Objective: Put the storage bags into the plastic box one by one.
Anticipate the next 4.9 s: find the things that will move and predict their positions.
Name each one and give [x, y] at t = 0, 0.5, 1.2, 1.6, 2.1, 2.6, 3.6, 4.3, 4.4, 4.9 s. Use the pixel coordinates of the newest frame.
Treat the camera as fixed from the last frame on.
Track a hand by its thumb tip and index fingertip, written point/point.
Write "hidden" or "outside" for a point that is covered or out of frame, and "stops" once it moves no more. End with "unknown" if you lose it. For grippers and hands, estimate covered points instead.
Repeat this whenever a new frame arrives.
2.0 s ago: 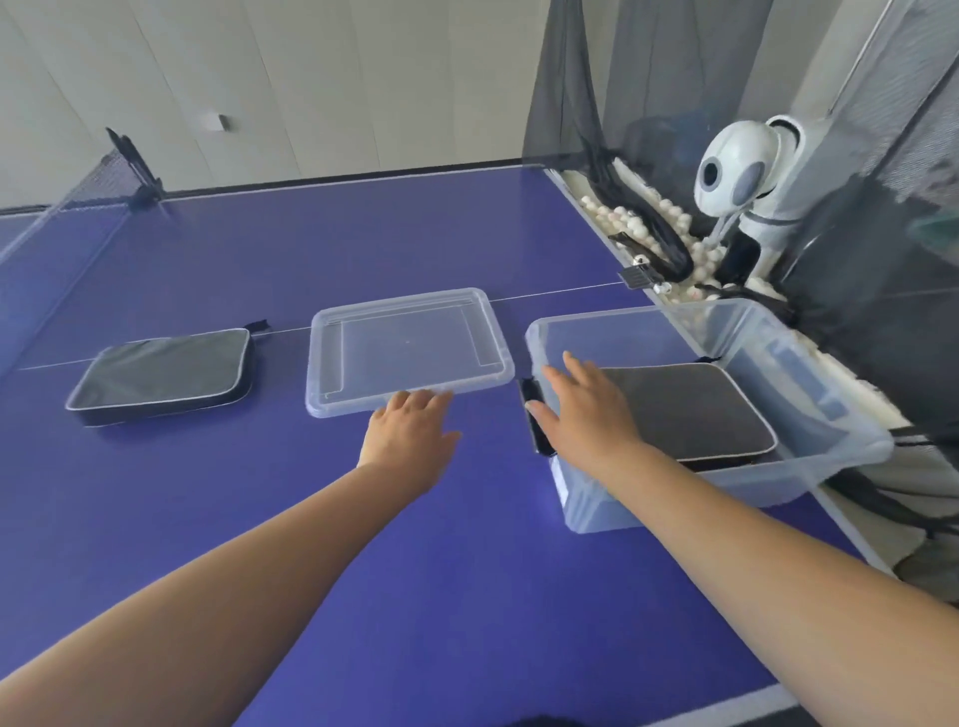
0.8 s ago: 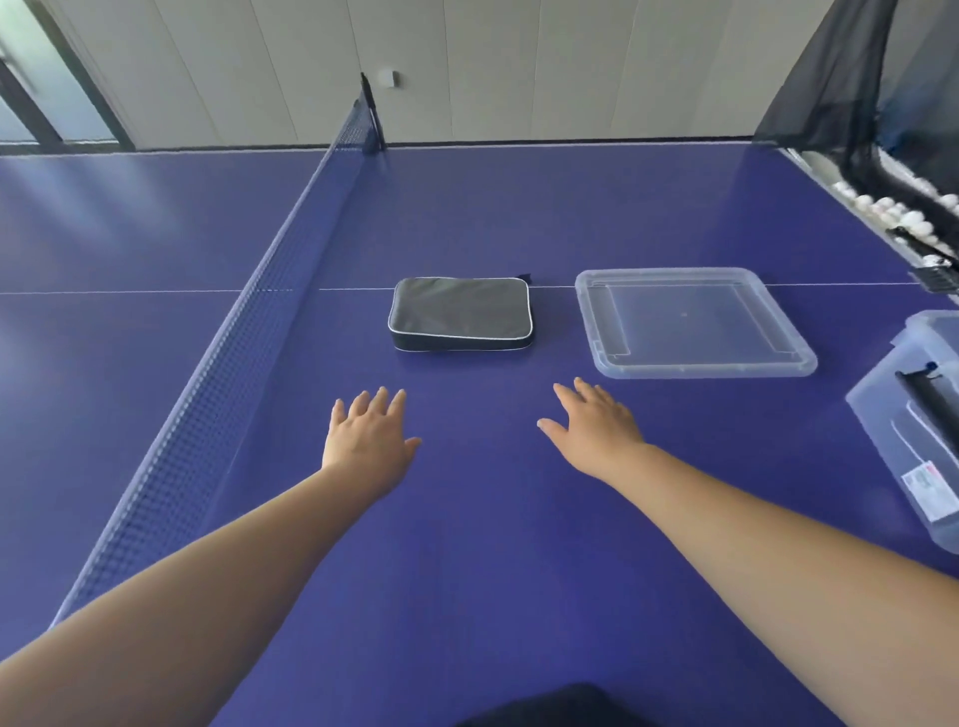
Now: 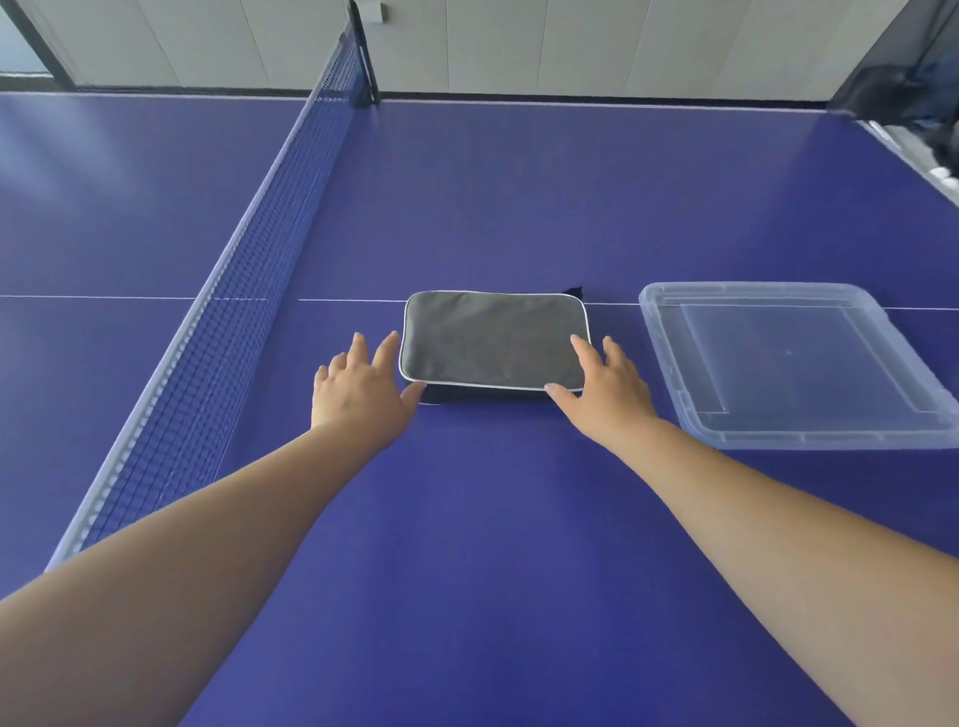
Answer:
grey zippered storage bag with white piping: [494, 343] [497, 343] [508, 387] [636, 482] outside outside outside outside outside outside
left hand: [419, 379]/[389, 329] [453, 360]/[415, 318] [454, 411]/[404, 344] [563, 521]/[493, 404] outside/[938, 698] outside outside outside outside outside
right hand: [549, 381]/[580, 333] [537, 351]/[579, 319] [567, 404]/[614, 357] [755, 536]/[818, 459] outside outside outside outside outside outside

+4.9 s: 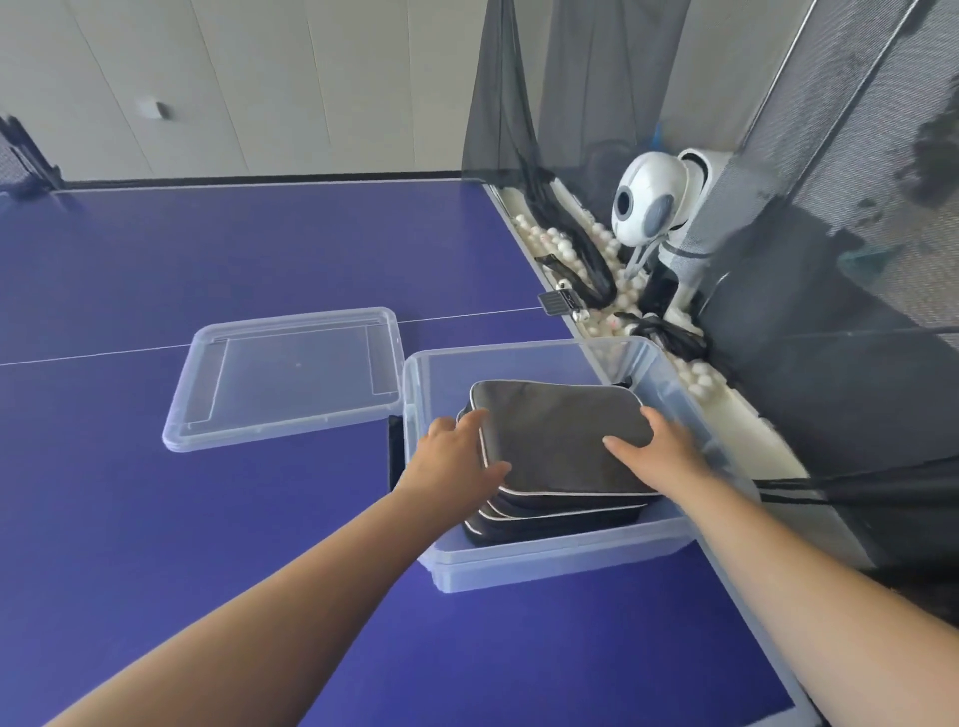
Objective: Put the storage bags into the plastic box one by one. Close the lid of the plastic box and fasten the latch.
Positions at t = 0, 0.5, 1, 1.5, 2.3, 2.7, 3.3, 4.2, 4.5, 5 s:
clear plastic box lid: [288, 376] [288, 376] [288, 376] [288, 376] [289, 373] [289, 374] [259, 367] [257, 378] [367, 403] [544, 420]
left hand: [507, 457]/[483, 403] [280, 477]/[279, 421] [134, 502]/[127, 453] [100, 463]/[91, 427] [203, 395]/[186, 391] [203, 393]/[183, 396] [136, 396]/[147, 390] [66, 402]/[79, 387] [195, 425]/[201, 392] [386, 448]/[391, 427]
right hand: [602, 436]/[641, 409] [439, 449]/[475, 408] [320, 447]/[347, 396] [298, 396]/[328, 359] [354, 355]/[395, 342] [354, 354]/[407, 348] [357, 345]/[387, 333] [437, 384]/[461, 355] [536, 410]/[557, 384] [690, 413]/[690, 385]

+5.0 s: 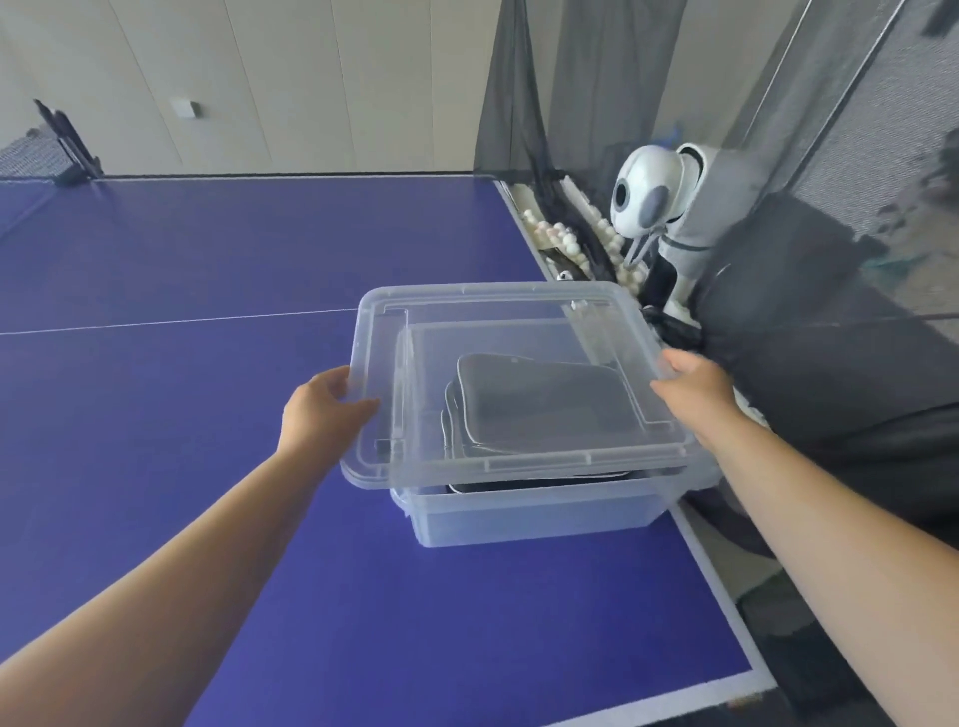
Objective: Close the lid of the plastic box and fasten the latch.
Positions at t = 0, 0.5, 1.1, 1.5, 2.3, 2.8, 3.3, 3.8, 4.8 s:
clear plastic box lid: [517, 381] [552, 402] [546, 407] stops
left hand: [372, 400]/[375, 379] [415, 420]/[417, 398] [407, 425]/[398, 400] [413, 421]/[372, 407] [407, 424]/[396, 435] [418, 422]/[396, 416] [417, 419]/[396, 418] [417, 421]/[395, 417] [428, 406]/[390, 366]
right hand: [659, 383]/[662, 359] [688, 406]/[689, 374] [682, 409]/[684, 378] [684, 406]/[684, 379] [684, 405]/[682, 379] [673, 395]/[679, 375] [662, 386]/[698, 388] [668, 387]/[693, 393] [652, 382]/[674, 352]

